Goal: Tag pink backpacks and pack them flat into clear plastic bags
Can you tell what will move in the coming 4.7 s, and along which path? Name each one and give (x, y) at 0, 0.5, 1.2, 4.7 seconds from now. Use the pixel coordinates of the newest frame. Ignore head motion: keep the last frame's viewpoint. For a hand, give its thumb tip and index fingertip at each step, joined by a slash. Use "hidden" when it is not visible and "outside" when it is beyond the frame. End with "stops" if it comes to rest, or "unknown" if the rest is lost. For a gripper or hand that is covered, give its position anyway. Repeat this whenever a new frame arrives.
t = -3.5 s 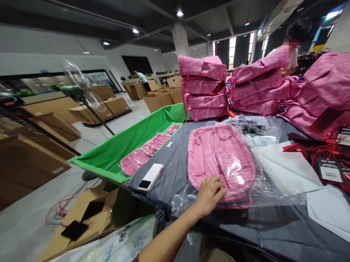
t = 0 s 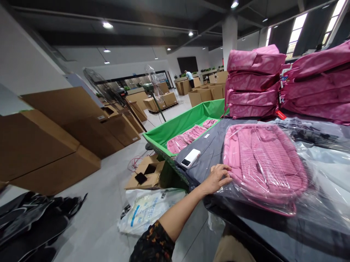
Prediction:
pink backpack in clear plastic bag: (262, 164) (263, 165) (271, 162) (190, 136)

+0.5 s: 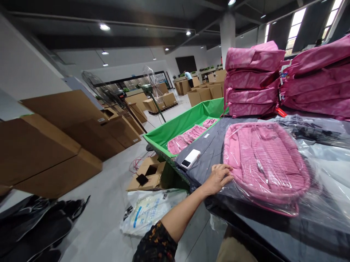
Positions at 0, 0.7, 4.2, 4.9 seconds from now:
pink backpack in clear plastic bag: (265, 163) (273, 160) (190, 136) (190, 136)

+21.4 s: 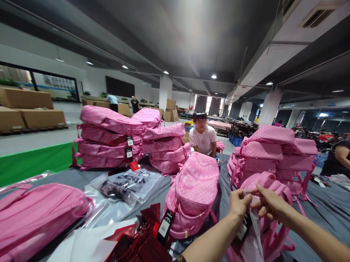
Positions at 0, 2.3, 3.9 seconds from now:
pink backpack: (265, 215) (266, 199) (270, 204)
white tissue paper sheet: (254, 229) (254, 211) (259, 221)
left hand: (255, 194)/(251, 199) (256, 191)/(247, 192) (264, 204)/(258, 203)

